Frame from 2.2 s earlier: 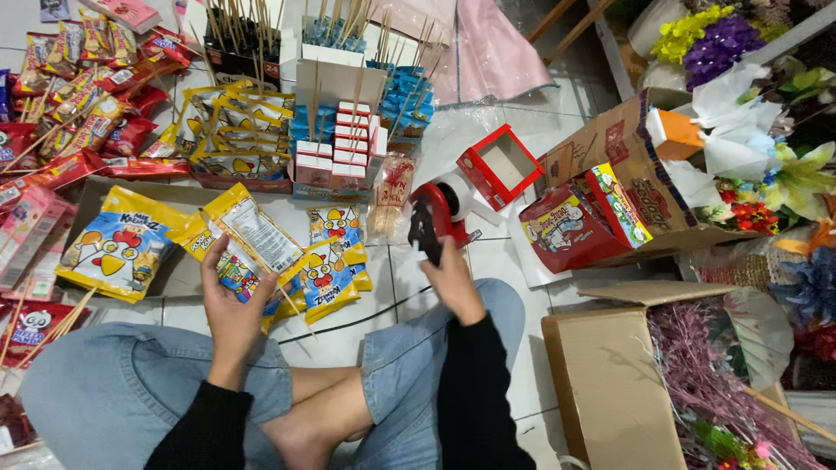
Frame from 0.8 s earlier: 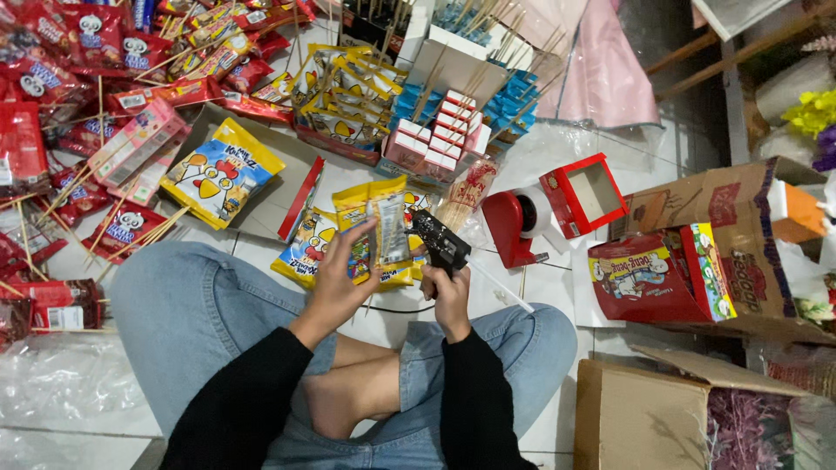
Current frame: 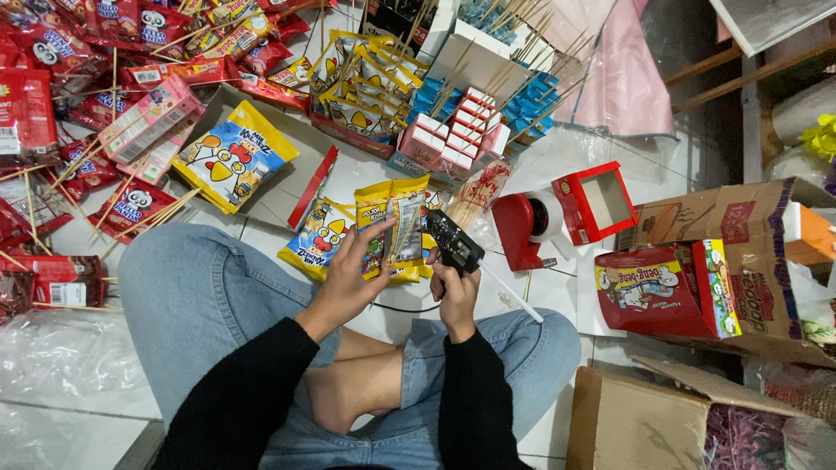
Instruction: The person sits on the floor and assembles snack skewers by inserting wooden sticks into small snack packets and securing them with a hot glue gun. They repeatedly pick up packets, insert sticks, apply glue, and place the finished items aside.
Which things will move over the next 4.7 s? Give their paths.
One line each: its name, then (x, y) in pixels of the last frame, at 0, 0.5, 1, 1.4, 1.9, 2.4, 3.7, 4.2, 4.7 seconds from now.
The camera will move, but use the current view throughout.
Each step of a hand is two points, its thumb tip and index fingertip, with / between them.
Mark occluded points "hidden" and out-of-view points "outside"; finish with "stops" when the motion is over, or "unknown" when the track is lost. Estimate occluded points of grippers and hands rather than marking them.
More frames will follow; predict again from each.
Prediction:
black hot glue gun: (453, 243) (445, 253) (436, 266) (425, 278) (479, 274) (457, 275) stops
yellow and blue Mie Kremezz packet: (392, 228) (389, 229) (388, 227) (378, 220) (335, 194) (352, 206) (357, 213) (381, 235) (407, 253)
wooden skewer: (387, 255) (386, 254) (385, 248) (378, 251) (358, 232) (373, 243) (374, 267) (381, 277) (384, 304)
left hand: (385, 271)/(392, 222) (384, 270)/(391, 219) (383, 269)/(389, 220) (380, 270)/(381, 215) (370, 245)/(329, 181) (379, 251)/(344, 190) (368, 234)/(325, 195) (391, 255)/(357, 211) (412, 273)/(394, 218)
right hand: (435, 265)/(427, 264) (429, 276)/(422, 279) (422, 289)/(414, 291) (414, 301)/(409, 304) (495, 287)/(490, 268) (394, 281)/(388, 266) (384, 300)/(386, 286) (398, 267)/(433, 242) (438, 211)/(438, 220)

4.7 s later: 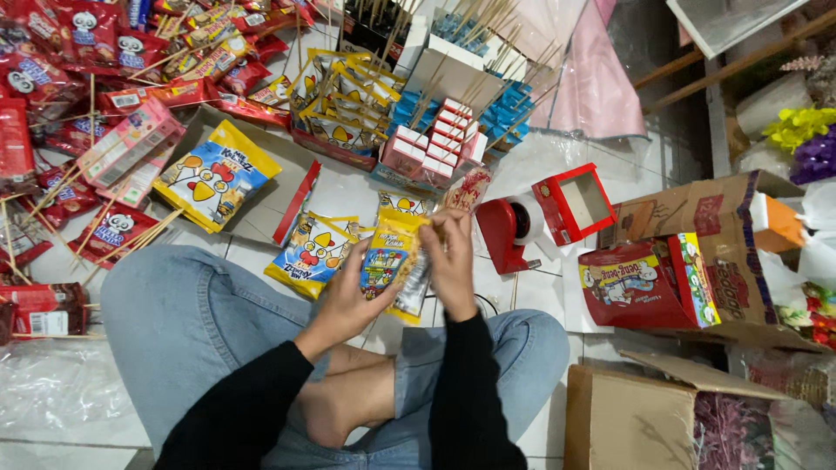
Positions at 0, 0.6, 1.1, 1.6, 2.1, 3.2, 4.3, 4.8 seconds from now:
yellow and blue Mie Kremezz packet: (395, 265) (387, 262) (383, 261) (377, 262) (383, 269) (396, 279) (388, 275) (388, 278)
wooden skewer: (375, 317) (373, 318) (376, 316) (371, 316) (371, 324) (372, 337) stops
left hand: (400, 284)/(380, 232) (395, 283)/(362, 238) (386, 283)/(363, 247) (382, 286)/(357, 243) (385, 289)/(360, 247) (398, 303)/(378, 253) (388, 295)/(362, 248) (389, 299)/(367, 252)
right hand: (423, 223)/(423, 231) (543, 255)/(546, 251) (535, 258)/(537, 259) (538, 271)/(536, 273) (533, 286)/(535, 285) (409, 267)/(412, 259) (534, 260)/(536, 262) (528, 273)/(530, 274)

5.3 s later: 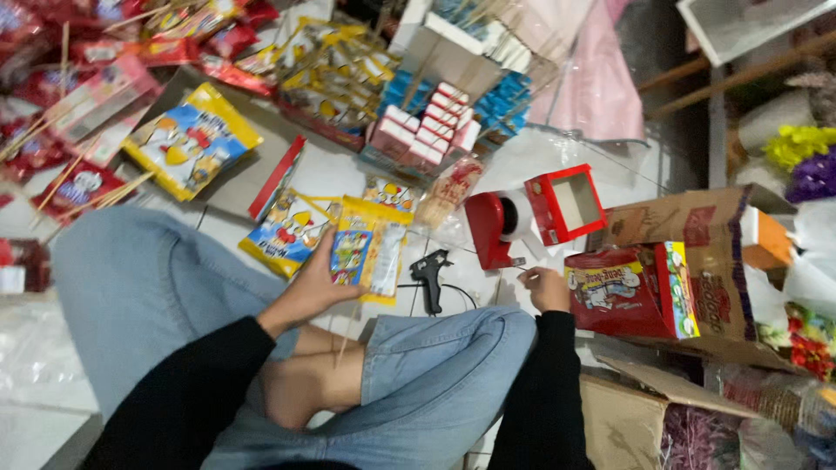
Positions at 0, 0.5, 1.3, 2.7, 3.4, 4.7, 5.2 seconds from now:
yellow and blue Mie Kremezz packet: (367, 251) (367, 246) (366, 243) (377, 257) (322, 195) (181, 62) (196, 122)
wooden skewer: (353, 311) (352, 310) (343, 307) (347, 315) (315, 264) (106, 128) (129, 158)
left hand: (377, 299)/(345, 228) (373, 290)/(345, 220) (357, 295)/(341, 218) (366, 301)/(358, 226) (327, 242)/(296, 186) (139, 110)/(148, 72) (192, 144)/(194, 121)
right hand: (525, 281)/(523, 278) (375, 284)/(365, 261) (362, 281)/(373, 262) (377, 291)/(407, 268) (463, 245)/(478, 247) (501, 246)/(483, 258) (478, 242)/(464, 253)

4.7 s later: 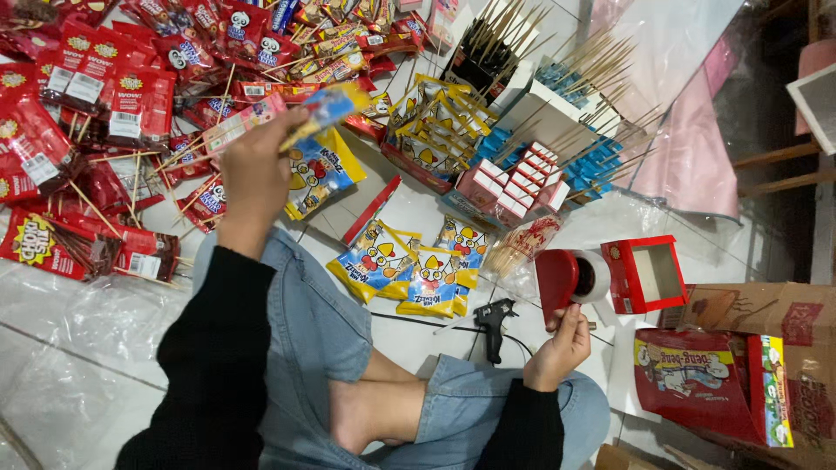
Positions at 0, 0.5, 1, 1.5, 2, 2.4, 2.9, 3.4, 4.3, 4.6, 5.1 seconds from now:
yellow and blue Mie Kremezz packet: (323, 111) (319, 159) stops
yellow and blue Mie Kremezz packet: (372, 261) (372, 261) (372, 261) (379, 249) (442, 254) (460, 249) (461, 257) (444, 242) (427, 231) stops
wooden skewer: (261, 162) (265, 185) (269, 203) stops
left hand: (285, 148)/(301, 120) (315, 177)/(319, 158) (382, 198)/(373, 235) (361, 188)/(358, 182) (444, 253)/(440, 243) (450, 262)/(456, 258) (450, 267)/(461, 265) (406, 229)/(421, 245) (400, 211)/(393, 223) (404, 215)/(396, 223) (400, 209)/(393, 222)
right hand: (580, 307)/(559, 316) (554, 298)/(539, 306) (456, 284)/(453, 290) (389, 276)/(387, 272) (466, 273)/(474, 264) (447, 269)/(467, 259) (446, 272)/(457, 266) (422, 269)/(420, 248) (438, 271)/(446, 267) (443, 269)/(473, 265) (442, 272)/(442, 277)

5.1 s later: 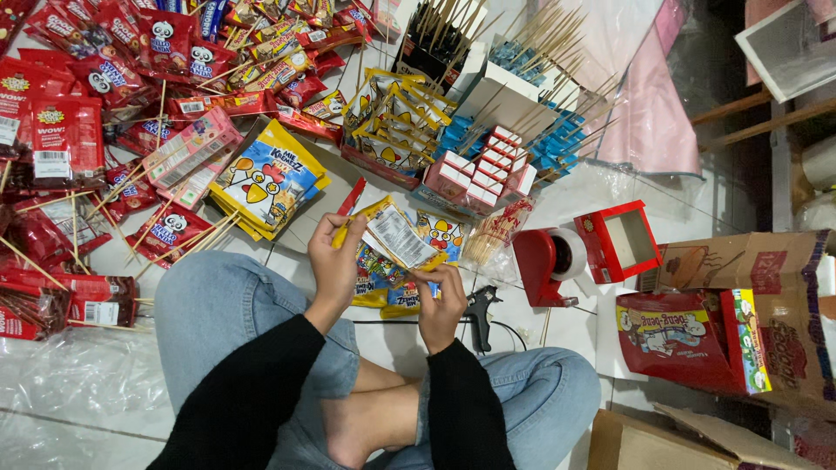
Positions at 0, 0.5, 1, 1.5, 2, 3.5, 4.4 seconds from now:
yellow and blue Mie Kremezz packet: (391, 244) (375, 242) (393, 254) (409, 254) (430, 255) (386, 220) (392, 221)
left hand: (363, 215)/(358, 229) (344, 212)/(344, 228) (380, 223)/(373, 216) (387, 227)/(377, 217) (399, 260)/(400, 247) (399, 240)/(361, 203) (403, 252)/(362, 205)
right hand: (417, 271)/(418, 277) (397, 278)/(403, 285) (417, 272)/(422, 264) (440, 268)/(443, 257) (457, 262)/(463, 250) (489, 255)/(490, 264) (495, 257)/(495, 259)

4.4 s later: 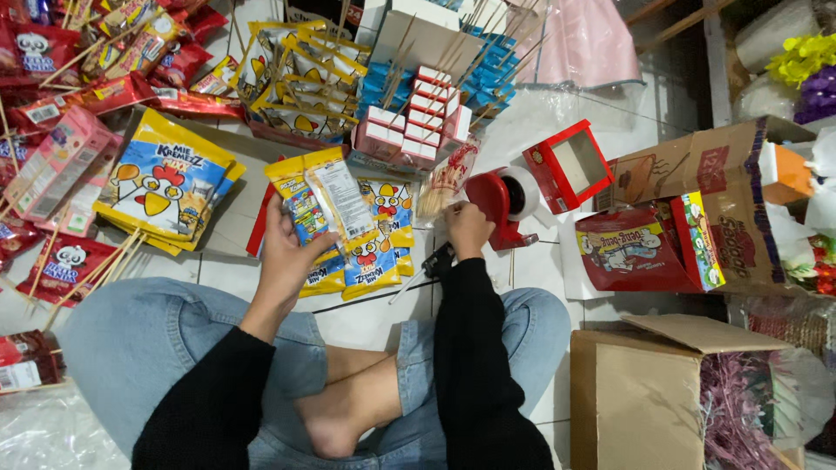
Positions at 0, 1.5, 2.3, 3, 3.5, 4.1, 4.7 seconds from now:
black hot glue gun: (438, 265) (438, 265) (432, 260) (424, 253) (421, 254) (419, 256) (411, 262)
yellow and blue Mie Kremezz packet: (321, 205) (345, 210) (332, 208) (367, 226) stops
wooden skewer: (441, 209) (364, 272) (354, 267) (362, 277) stops
left hand: (340, 237)/(283, 193) (363, 267)/(314, 198) (355, 261)/(299, 197) (365, 283)/(339, 213) (365, 280)/(340, 211) (363, 283)/(341, 215) (361, 278)/(334, 208)
right hand: (450, 211)/(451, 213) (408, 302)/(404, 283) (441, 280)/(447, 257) (413, 281)/(405, 273) (412, 280)/(405, 277) (411, 282)/(406, 281) (408, 286)/(404, 285)

